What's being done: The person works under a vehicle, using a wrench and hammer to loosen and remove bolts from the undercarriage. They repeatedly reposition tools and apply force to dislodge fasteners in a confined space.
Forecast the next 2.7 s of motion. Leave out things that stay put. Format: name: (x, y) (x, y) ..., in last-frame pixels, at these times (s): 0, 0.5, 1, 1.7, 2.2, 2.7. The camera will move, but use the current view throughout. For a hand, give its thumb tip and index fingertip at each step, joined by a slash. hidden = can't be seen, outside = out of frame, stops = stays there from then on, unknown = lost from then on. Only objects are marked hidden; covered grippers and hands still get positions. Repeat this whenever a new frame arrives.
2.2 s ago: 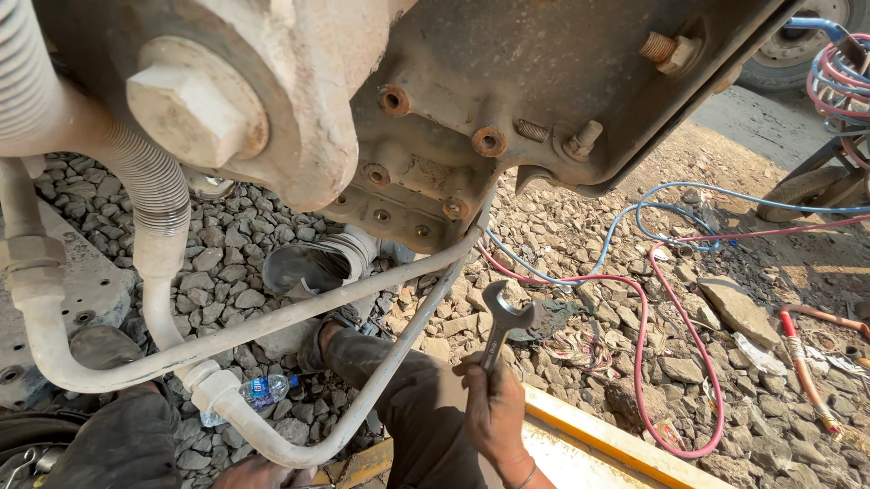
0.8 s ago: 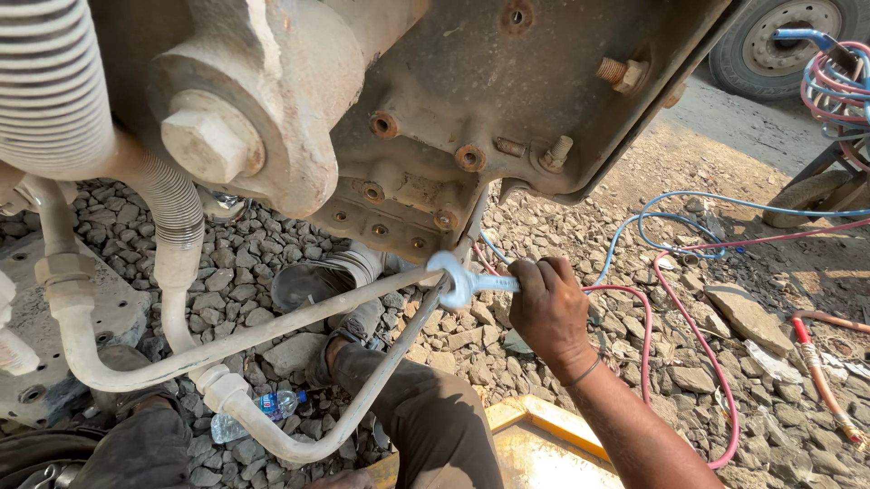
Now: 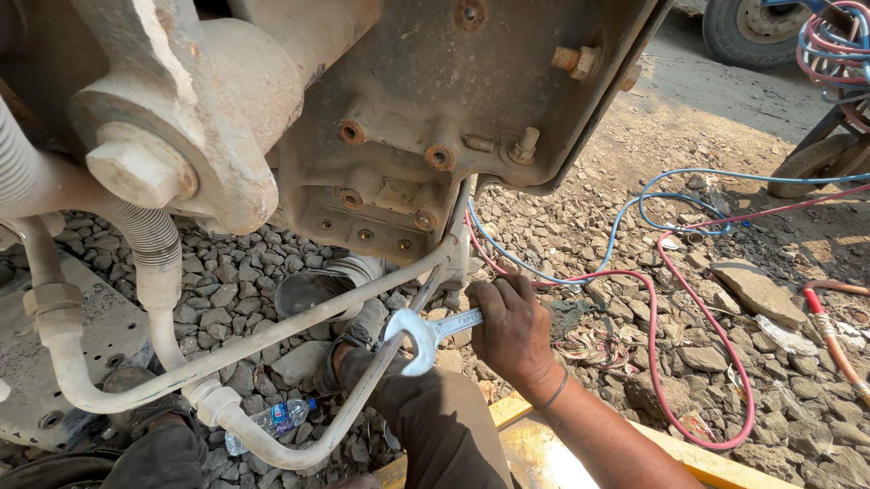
silver open-ended wrench: (476, 318) (476, 317) (480, 260) (469, 290) (472, 270) (470, 298)
right hand: (480, 307)/(476, 291) (467, 331)/(468, 326) (470, 277)/(485, 275) (461, 277)/(481, 281) (457, 267)/(480, 278) (458, 274)/(476, 281)

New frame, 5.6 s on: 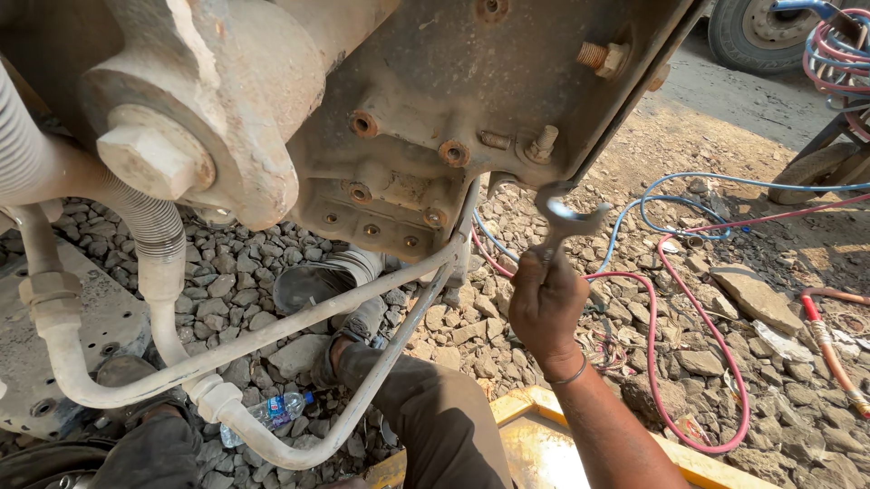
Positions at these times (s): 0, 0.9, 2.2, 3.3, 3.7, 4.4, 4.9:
silver open-ended wrench: (546, 254) (543, 270) (506, 343) (504, 389) (504, 390) (525, 398) (564, 407)
green-handled screwdriver: hidden hidden (474, 291) (457, 295) (457, 289) (457, 282) (455, 279)
right hand: (506, 250)/(510, 263) (508, 258)/(507, 263) (497, 343)/(479, 360) (490, 380)/(477, 383) (488, 385)/(477, 386) (518, 387)/(505, 377) (551, 380)/(546, 383)

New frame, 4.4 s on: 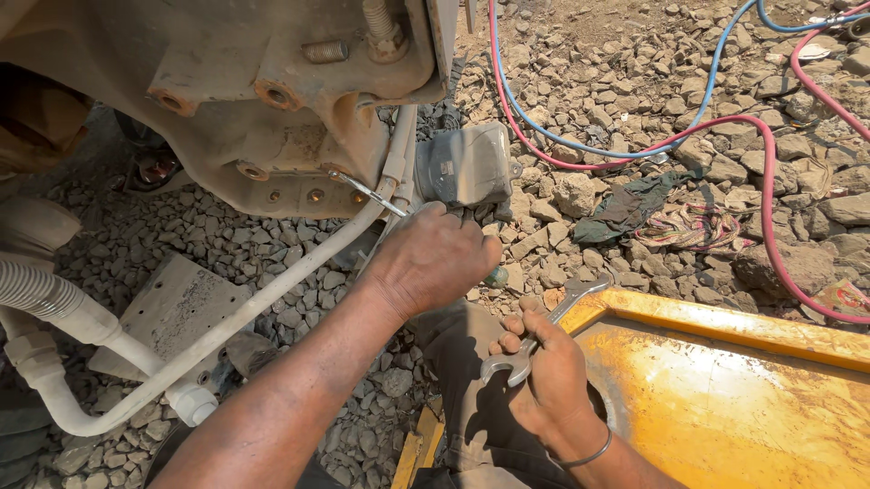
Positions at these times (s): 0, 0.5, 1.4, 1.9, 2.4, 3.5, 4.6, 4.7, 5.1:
silver open-ended wrench: (546, 326) (586, 332) (566, 326) (563, 330) (545, 335) (518, 317) (521, 339) stops
green-handled screwdriver: (420, 224) (420, 220) (422, 217) (420, 215) (422, 213) (419, 209) (438, 220) (438, 221) (447, 226)
left hand: (469, 256)/(465, 257) (471, 251)/(466, 253) (472, 245)/(466, 246) (470, 242)/(468, 243) (468, 240)/(464, 241) (471, 236)/(468, 236) (524, 293)/(487, 238) (527, 283)/(492, 235) (544, 305)/(499, 243)
right hand: (534, 316)/(522, 306) (567, 304)/(563, 308) (539, 316)/(546, 311) (534, 319)/(543, 324) (517, 325)/(523, 329) (492, 315)/(503, 325) (500, 351)/(498, 341) stops

